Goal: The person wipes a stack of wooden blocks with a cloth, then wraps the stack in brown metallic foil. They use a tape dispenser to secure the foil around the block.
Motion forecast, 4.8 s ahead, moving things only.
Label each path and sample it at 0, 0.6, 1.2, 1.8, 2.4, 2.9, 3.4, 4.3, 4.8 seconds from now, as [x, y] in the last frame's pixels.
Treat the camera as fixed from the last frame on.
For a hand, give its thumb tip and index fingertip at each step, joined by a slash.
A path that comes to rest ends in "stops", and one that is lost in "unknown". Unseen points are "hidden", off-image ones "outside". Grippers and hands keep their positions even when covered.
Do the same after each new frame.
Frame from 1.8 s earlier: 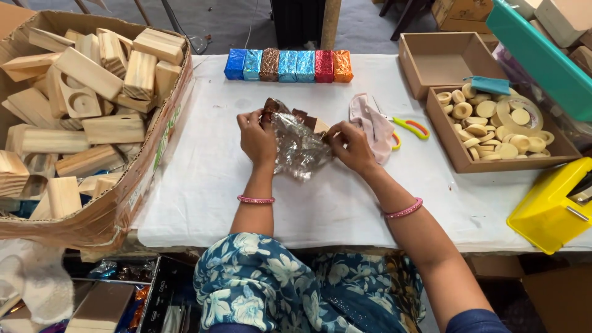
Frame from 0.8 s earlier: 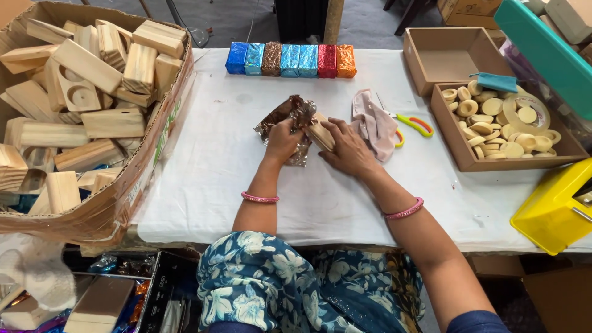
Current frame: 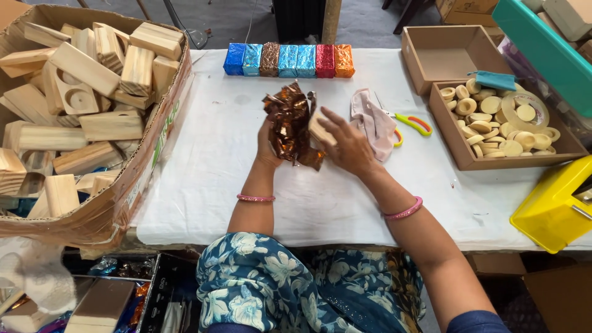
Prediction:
wooden block stack: [321, 128] hidden hidden [336, 140] [319, 130] [349, 101] [305, 157] [314, 145] [309, 143]
brown metallic foil sheet: [292, 125] [296, 121] [306, 141] [316, 145] [302, 171] [327, 155] [314, 167] [307, 148] [313, 137]
brown foil scrap: hidden hidden [335, 141] [379, 118] [456, 176] [456, 176] hidden hidden hidden
pale pink cloth: [373, 122] [373, 122] [373, 122] [373, 122] [373, 122] [381, 122] [390, 123] stops
left hand: [272, 109]/[287, 101] [275, 106]/[298, 99] [276, 107]/[289, 105] [311, 126]/[291, 103] [312, 132]/[303, 106] [300, 132]/[303, 127] [286, 127]/[290, 122] [309, 161]/[307, 132] [319, 150]/[314, 138]
right hand: [324, 137]/[322, 120] [314, 147]/[307, 129] [337, 138]/[339, 129] [381, 110]/[382, 112] [329, 140]/[325, 118] [353, 118]/[368, 101] [324, 169]/[318, 141] [327, 171]/[326, 154] [330, 148]/[332, 133]

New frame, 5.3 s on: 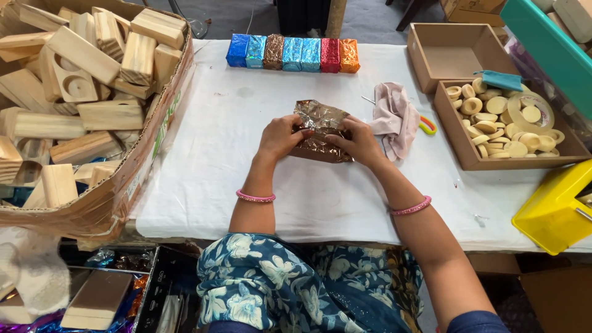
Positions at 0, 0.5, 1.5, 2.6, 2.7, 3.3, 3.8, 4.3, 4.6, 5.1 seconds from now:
left hand: [311, 132]/[300, 128] [312, 131]/[300, 123] [346, 145]/[339, 124] [336, 136]/[334, 132] [336, 136]/[332, 132] [320, 143]/[310, 125] [310, 136]/[304, 134] stops
right hand: [327, 139]/[339, 135] [340, 133]/[342, 131] [350, 133]/[348, 126] [347, 147]/[345, 137] [348, 149]/[346, 139] [336, 141]/[333, 135] [340, 128]/[339, 132] [335, 135]/[340, 136] [333, 135]/[334, 130] [332, 136]/[336, 135]

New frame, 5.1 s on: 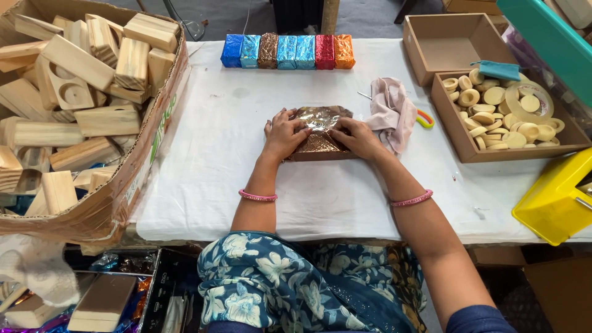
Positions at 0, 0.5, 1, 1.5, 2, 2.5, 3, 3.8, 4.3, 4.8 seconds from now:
left hand: [311, 131]/[305, 129] [309, 128]/[303, 131] [308, 130]/[302, 132] [306, 129]/[302, 134] [320, 127]/[311, 127] [320, 135]/[318, 132] [321, 134]/[316, 129] [319, 133]/[314, 130] [323, 136]/[314, 131] [329, 150]/[319, 123]
right hand: [332, 132]/[335, 131] [333, 127]/[339, 129] [333, 130]/[338, 128] [316, 148]/[316, 135] [318, 150]/[328, 132] [317, 147]/[324, 129] [331, 121]/[338, 114] [338, 118]/[336, 109] [332, 126]/[334, 119] [336, 123]/[335, 120]

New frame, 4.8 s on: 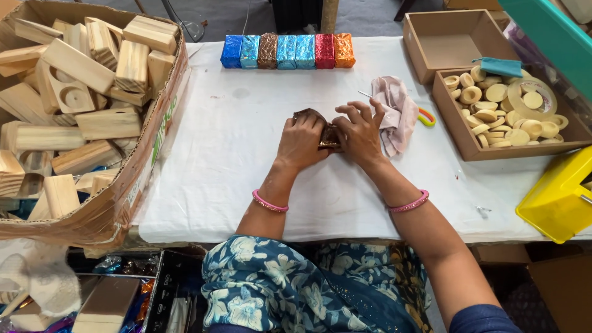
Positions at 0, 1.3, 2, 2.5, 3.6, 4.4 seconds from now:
left hand: [330, 154]/[320, 126] [329, 133]/[310, 103] [312, 129]/[306, 126] [320, 139]/[319, 133] [326, 141]/[322, 123] [320, 138]/[324, 130]
right hand: [337, 127]/[336, 123] [332, 140]/[331, 132] [334, 137]/[333, 131] [336, 138]/[336, 132] [340, 141]/[332, 118] [342, 139]/[338, 132]

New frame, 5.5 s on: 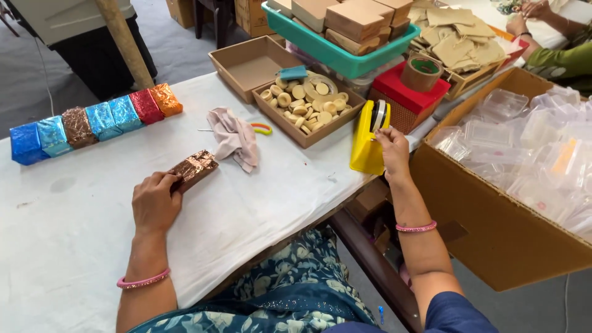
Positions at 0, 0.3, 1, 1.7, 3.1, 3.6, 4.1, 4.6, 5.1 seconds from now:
piece of clear tape: [377, 130] [381, 137] [384, 150] [199, 133] hidden hidden hidden hidden hidden
left hand: [179, 186]/[177, 177] [182, 184]/[182, 174] [181, 181]/[182, 171] [190, 183]/[187, 171] [180, 181]/[174, 169] [179, 180]/[175, 168] [188, 181]/[178, 172] [185, 183]/[177, 162] [183, 182]/[178, 162]
right hand: [379, 130]/[377, 133] [382, 139]/[380, 143] [379, 149]/[379, 153] [199, 134]/[198, 132] [188, 167]/[195, 144] [191, 174]/[192, 151] [195, 175]/[193, 147] [193, 177]/[193, 152] [197, 177]/[199, 137]

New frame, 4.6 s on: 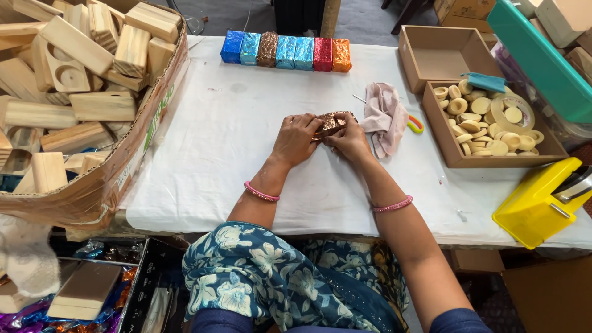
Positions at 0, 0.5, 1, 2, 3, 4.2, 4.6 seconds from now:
brown metallic foil sheet: [329, 125] [329, 124] [330, 124] [322, 113] [330, 109] [325, 123] [320, 122]
left hand: [317, 141]/[320, 120] [315, 139]/[320, 121] [316, 140]/[320, 123] [321, 130]/[303, 101] [333, 144]/[316, 97] [332, 139]/[306, 97] [328, 131]/[299, 108]
right hand: [325, 139]/[335, 118] [327, 141]/[347, 106] [322, 140]/[346, 106] [330, 126]/[358, 102] [328, 127]/[358, 93] [335, 120]/[352, 110] [327, 123]/[345, 110]

